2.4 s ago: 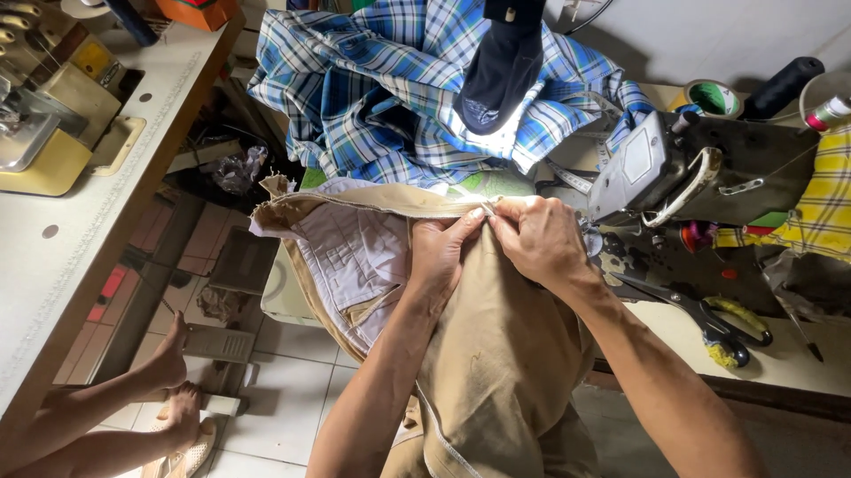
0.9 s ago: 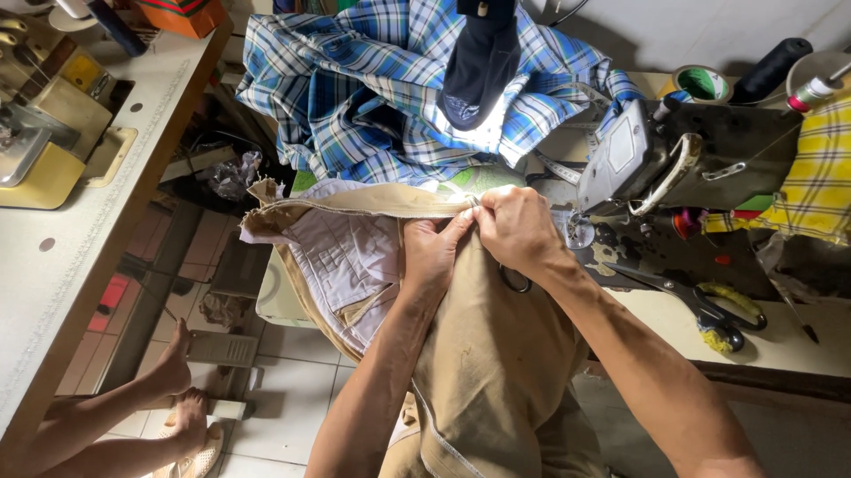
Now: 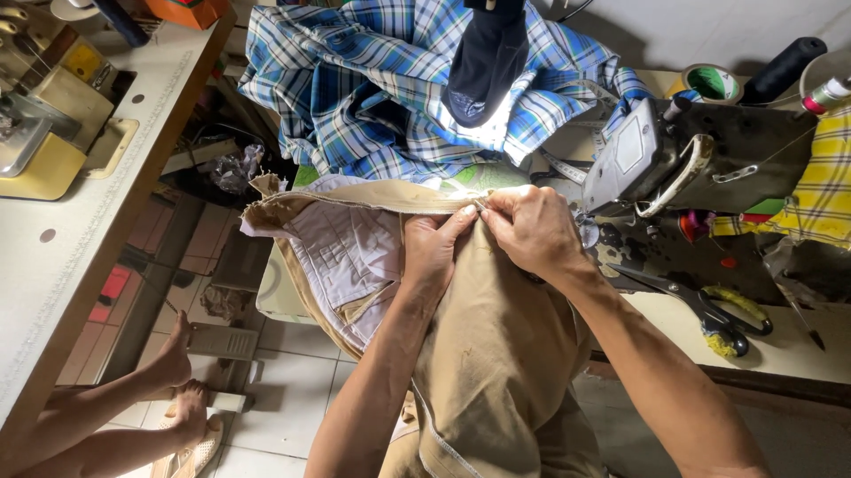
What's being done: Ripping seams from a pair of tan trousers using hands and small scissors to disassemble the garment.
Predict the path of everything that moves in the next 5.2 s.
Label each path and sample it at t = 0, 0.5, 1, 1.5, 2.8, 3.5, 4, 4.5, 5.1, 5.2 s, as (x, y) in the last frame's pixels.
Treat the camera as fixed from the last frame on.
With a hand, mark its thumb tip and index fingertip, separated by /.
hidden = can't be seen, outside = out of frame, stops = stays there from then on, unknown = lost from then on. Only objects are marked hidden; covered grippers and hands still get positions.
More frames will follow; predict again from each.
small black-handled scissors: (519, 271) (522, 270) (529, 276) (527, 279) (540, 264) hidden hidden hidden (511, 276) (510, 274)
left hand: (483, 198)/(475, 197) (483, 203)/(474, 199) (484, 199)/(476, 198) (483, 202)/(476, 199) (484, 211)/(481, 210) (466, 212)/(472, 219) (466, 212)/(474, 221) (466, 211)/(476, 219) stops
right hand: (490, 212)/(494, 226) (492, 202)/(490, 216) (491, 216)/(492, 228) (494, 217)/(491, 228) (502, 177)/(507, 210) (483, 213)/(485, 226) (480, 211)/(486, 226) (482, 207)/(488, 224) (479, 207)/(489, 229) (482, 207)/(489, 231)

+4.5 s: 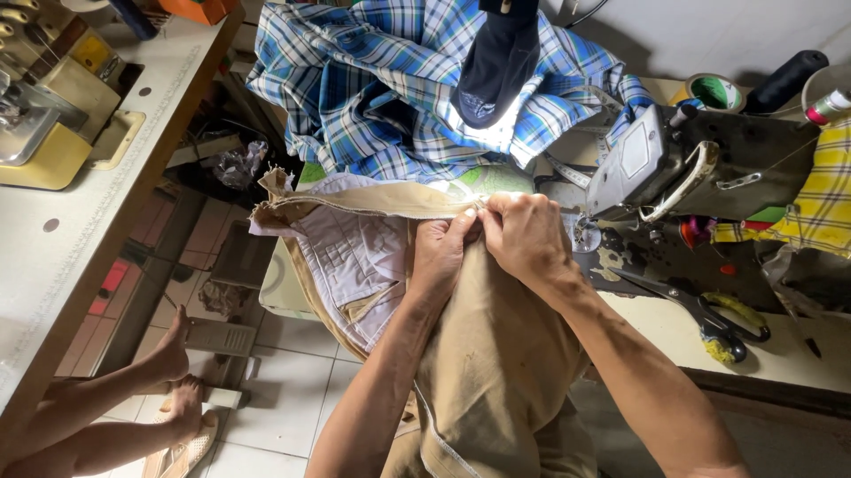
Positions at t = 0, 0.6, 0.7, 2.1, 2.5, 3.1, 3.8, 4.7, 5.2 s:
small black-handled scissors: hidden (515, 278) (514, 276) (525, 279) (527, 279) (530, 279) (506, 266) (534, 270) hidden
left hand: (471, 212)/(481, 221) (468, 209)/(478, 219) (471, 206)/(482, 215) (477, 210)/(482, 216) (480, 211)/(484, 217) (475, 213)/(479, 220) (476, 210)/(479, 204) (467, 206)/(468, 213) (469, 209)/(475, 214)
right hand: (488, 209)/(493, 226) (485, 208)/(494, 231) (487, 208)/(494, 233) (489, 212)/(491, 227) (495, 215)/(498, 228) (492, 212)/(496, 227) (483, 207)/(475, 212) (502, 197)/(494, 200) (482, 214)/(480, 220)

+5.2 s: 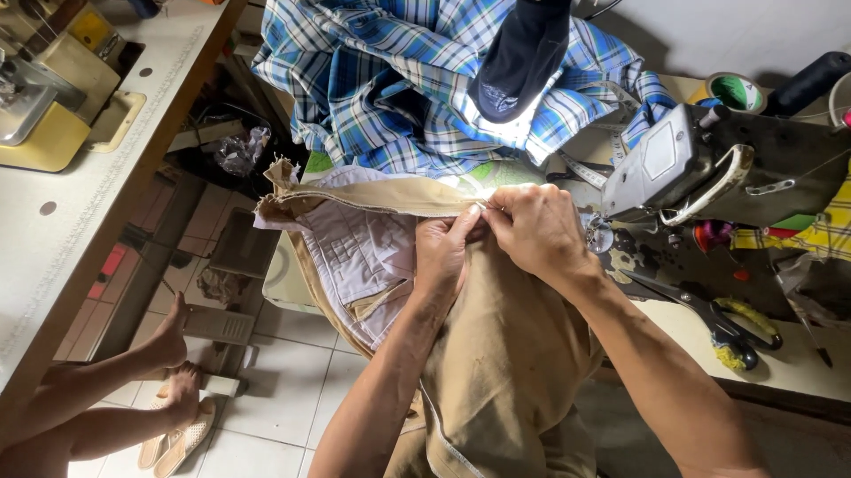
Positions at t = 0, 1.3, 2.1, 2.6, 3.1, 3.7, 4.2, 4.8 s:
small black-handled scissors: hidden (537, 275) (540, 277) (530, 274) (546, 277) (538, 277) (520, 264) (542, 273)

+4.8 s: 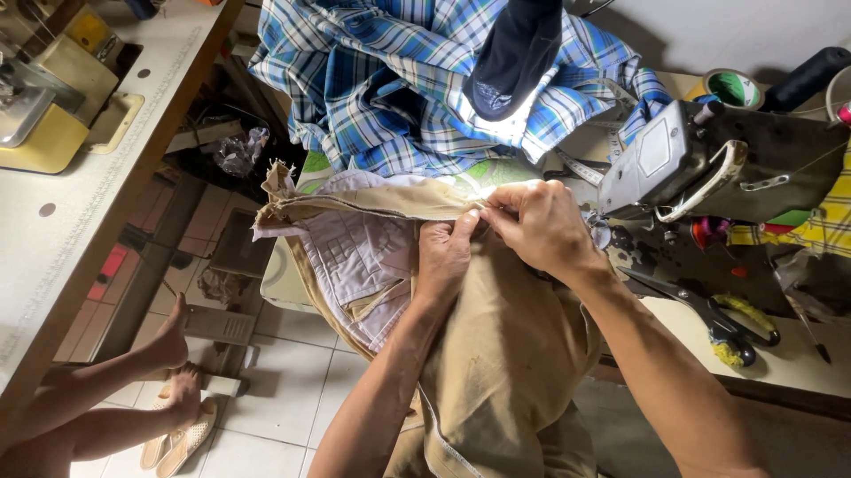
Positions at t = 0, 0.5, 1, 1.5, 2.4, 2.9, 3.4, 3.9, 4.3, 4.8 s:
small black-handled scissors: (537, 271) (543, 271) (527, 246) (544, 275) (542, 275) (529, 267) (512, 264) (528, 266) (525, 261) (526, 268)
right hand: (488, 211)/(489, 223) (489, 210)/(494, 221) (496, 182)/(491, 205) (489, 213)/(494, 224) (493, 214)/(493, 228) (489, 210)/(486, 219) (481, 212)/(483, 214) (497, 219)/(488, 224) (482, 223)/(482, 224) (481, 215)/(479, 231)

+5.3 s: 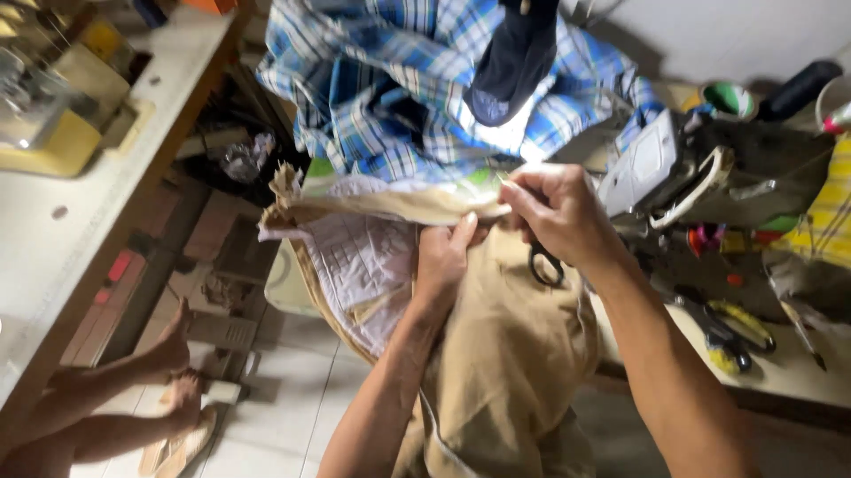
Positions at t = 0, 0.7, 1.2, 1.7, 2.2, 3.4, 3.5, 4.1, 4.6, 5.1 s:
small black-handled scissors: (540, 254) (544, 281) (536, 278) (544, 270) (537, 277) (514, 263) (514, 264) (539, 279) stops
right hand: (501, 187)/(508, 222) (497, 219)/(497, 224) (496, 218)/(494, 222) (505, 219)/(499, 224) (498, 221)/(495, 227) (488, 212)/(487, 213) (488, 212)/(488, 215) (503, 223)/(494, 227) stops

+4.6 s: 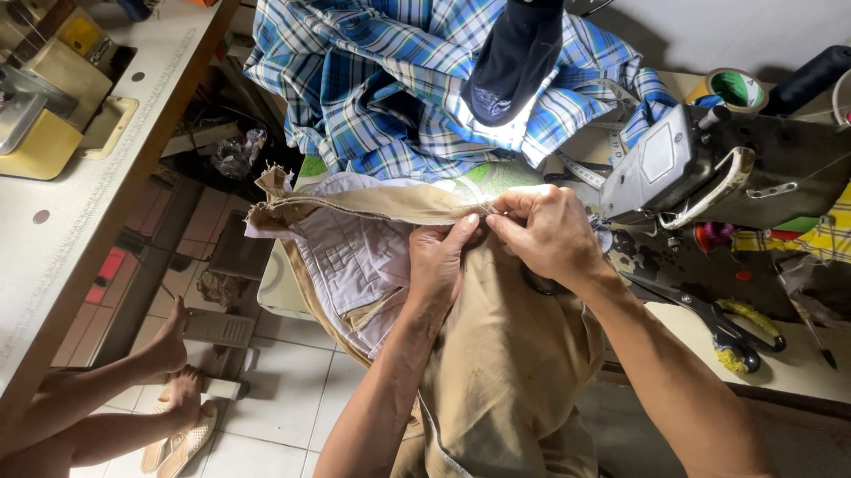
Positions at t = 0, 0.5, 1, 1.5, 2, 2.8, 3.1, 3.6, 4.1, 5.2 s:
small black-handled scissors: (537, 278) (536, 278) (516, 269) (509, 267) (518, 281) hidden hidden (532, 279) (538, 271) hidden
left hand: (483, 213)/(478, 213) (482, 214)/(478, 213) (481, 211)/(476, 202) (485, 211)/(484, 206) (481, 211)/(483, 207) (455, 226)/(465, 203) (480, 185)/(477, 194) (462, 183)/(460, 200) (462, 183)/(462, 200) (472, 189)/(444, 206)
right hand: (500, 221)/(491, 224) (503, 220)/(492, 222) (491, 218)/(482, 211) (488, 208)/(486, 212) (488, 209)/(479, 231) (505, 197)/(498, 186) (503, 193)/(496, 190) (486, 226)/(472, 222) (484, 211)/(478, 210) (471, 210)/(487, 227)

